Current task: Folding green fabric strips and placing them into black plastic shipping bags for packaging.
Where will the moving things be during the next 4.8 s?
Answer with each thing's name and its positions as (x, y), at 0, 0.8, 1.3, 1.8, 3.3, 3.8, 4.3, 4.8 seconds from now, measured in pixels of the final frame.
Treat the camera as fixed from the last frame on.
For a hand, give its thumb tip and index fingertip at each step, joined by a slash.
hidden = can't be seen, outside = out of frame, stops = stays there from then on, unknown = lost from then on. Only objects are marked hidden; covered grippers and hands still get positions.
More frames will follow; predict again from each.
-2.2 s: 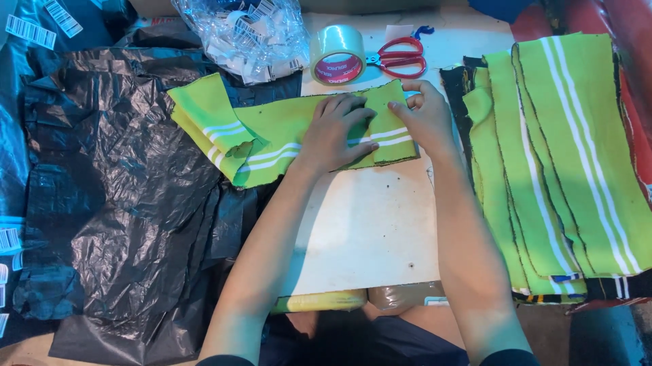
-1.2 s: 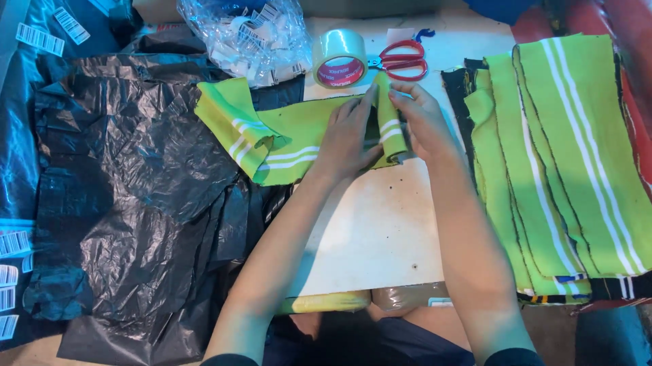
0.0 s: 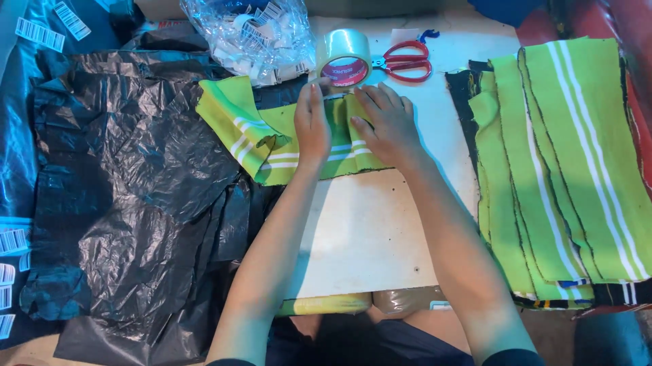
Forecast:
green fabric strip with white stripes: (291, 136) (291, 137) (290, 136) (325, 126) (309, 124) (308, 124) (304, 124) (291, 123)
left hand: (312, 88)/(328, 77) (310, 87)/(331, 81) (291, 85)/(326, 80) (296, 85)/(326, 94) (383, 141)/(384, 131) (382, 140)/(382, 132) (380, 139)/(378, 132) (353, 120)/(353, 113)
right hand: (353, 115)/(355, 92) (345, 115)/(346, 93) (376, 103)/(385, 92) (417, 107)/(423, 113) (411, 106)/(425, 112) (415, 101)/(421, 107) (405, 87)/(404, 98) (394, 93)/(393, 99)

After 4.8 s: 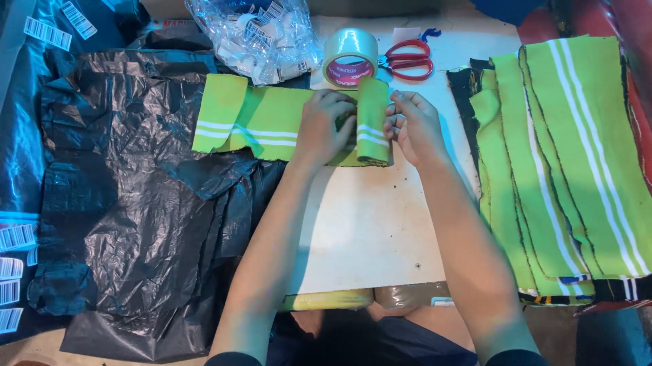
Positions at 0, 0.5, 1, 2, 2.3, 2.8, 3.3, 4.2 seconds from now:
green fabric strip with white stripes: (292, 122) (284, 121) (282, 122) (279, 121) (294, 121) (289, 122) (291, 122) (326, 121)
left hand: (354, 118)/(354, 112) (323, 93)/(334, 87) (319, 90)/(330, 84) (323, 105)/(327, 95) (249, 100)/(249, 91) (356, 120)/(351, 111) (352, 118)/(352, 116) (384, 144)/(385, 137)
right hand: (394, 92)/(394, 98) (355, 117)/(355, 100) (341, 130)/(340, 106) (341, 131)/(340, 104) (340, 129)/(339, 103) (385, 107)/(394, 107) (372, 113)/(388, 109) (407, 85)/(404, 84)

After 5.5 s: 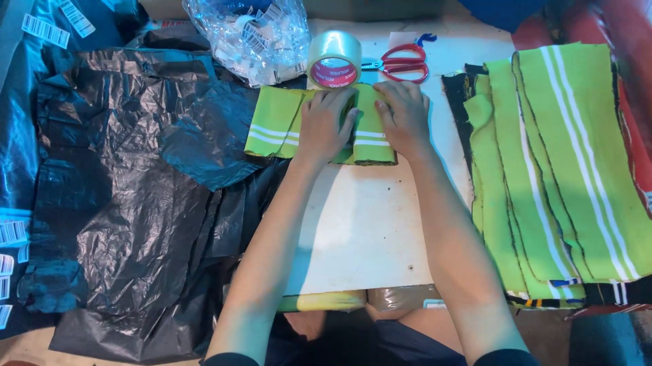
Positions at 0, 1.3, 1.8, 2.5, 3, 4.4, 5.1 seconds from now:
green fabric strip with white stripes: (331, 126) (317, 127) (324, 124) (339, 126) (355, 123) (340, 121) (322, 122)
left hand: (355, 108)/(353, 91) (343, 92)/(350, 86) (352, 102)/(355, 96) (368, 118)/(368, 108) (381, 135)/(380, 117) (360, 147)/(357, 85) (293, 107)/(301, 87)
right hand: (378, 99)/(373, 87) (351, 125)/(352, 99) (389, 101)/(388, 92) (395, 109)/(407, 114) (413, 102)/(423, 98) (389, 97)/(387, 93) (339, 125)/(342, 98)

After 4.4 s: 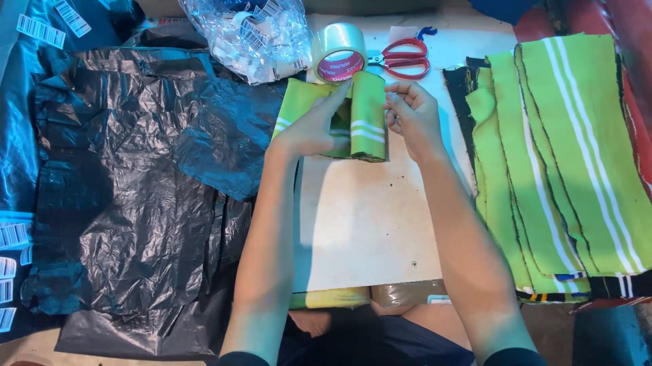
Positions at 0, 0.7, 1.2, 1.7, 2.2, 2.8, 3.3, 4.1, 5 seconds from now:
green fabric strip with white stripes: (341, 118) (323, 119) (323, 114) (331, 115) (329, 115) (333, 115) (351, 115) (344, 117) (334, 118)
left hand: (361, 144)/(357, 81) (293, 105)/(301, 84) (329, 93)/(337, 91) (339, 108)/(343, 101) (328, 104)/(340, 98) (360, 117)/(359, 104) (386, 129)/(386, 112) (350, 116)/(354, 106) (324, 98)/(336, 90)
right hand: (390, 93)/(388, 89) (340, 123)/(342, 94) (334, 141)/(325, 108) (348, 129)/(348, 105) (337, 129)/(338, 96) (385, 103)/(397, 106) (404, 101)/(408, 108) (387, 95)/(384, 100) (334, 119)/(340, 88)

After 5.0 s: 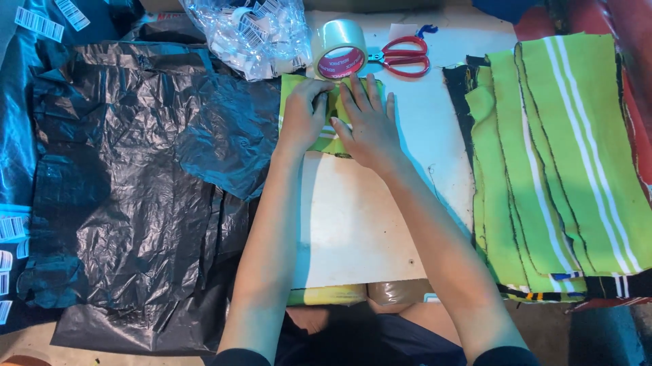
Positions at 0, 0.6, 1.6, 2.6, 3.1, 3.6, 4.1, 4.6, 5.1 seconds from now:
green fabric strip with white stripes: (332, 116) (329, 116) (354, 116) (362, 122) (359, 123) (356, 124) (359, 123) (347, 102) (363, 93)
left hand: (322, 96)/(335, 88) (305, 91)/(302, 78) (317, 91)/(308, 89) (338, 107)/(337, 107) (339, 98)/(331, 98) (333, 104)/(332, 94) (339, 104)/(341, 85) (368, 96)/(357, 85) (373, 108)/(362, 70)
right hand: (332, 117)/(339, 87) (342, 112)/(347, 84) (374, 112)/(391, 112) (374, 97)/(376, 96) (361, 103)/(367, 76) (348, 120)/(338, 96) (363, 107)/(384, 92) (371, 98)/(362, 81) (383, 109)/(391, 78)

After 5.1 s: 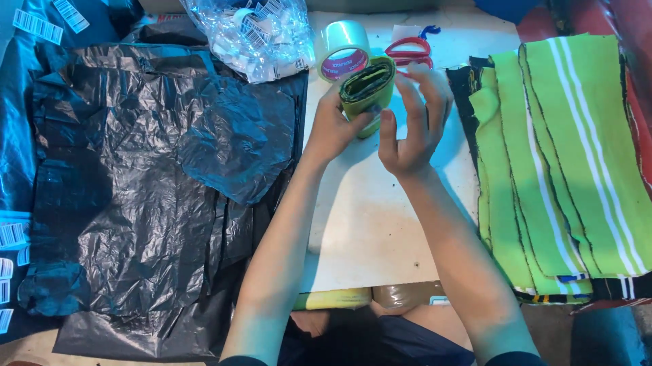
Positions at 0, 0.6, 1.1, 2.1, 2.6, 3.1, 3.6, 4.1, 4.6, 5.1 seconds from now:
green fabric strip with white stripes: (367, 95) (362, 86) (344, 96) (344, 77) (343, 87) (372, 103) (373, 106) (373, 107) (372, 107) (379, 109)
left hand: (377, 109)/(366, 72) (378, 94)/(371, 81) (363, 85)/(351, 79) (352, 82)/(356, 69) (319, 75)/(328, 54) (350, 96)/(335, 73) (376, 104)/(372, 83) (360, 102)/(343, 75) (374, 106)/(368, 81) (348, 100)/(340, 73)
right hand: (389, 111)/(397, 80) (384, 94)/(389, 71) (374, 104)/(368, 118) (361, 111)/(359, 96) (361, 104)/(381, 73) (393, 106)/(397, 92) (375, 109)/(373, 77) (390, 97)/(400, 72) (376, 105)/(373, 79) (424, 78)/(420, 61)

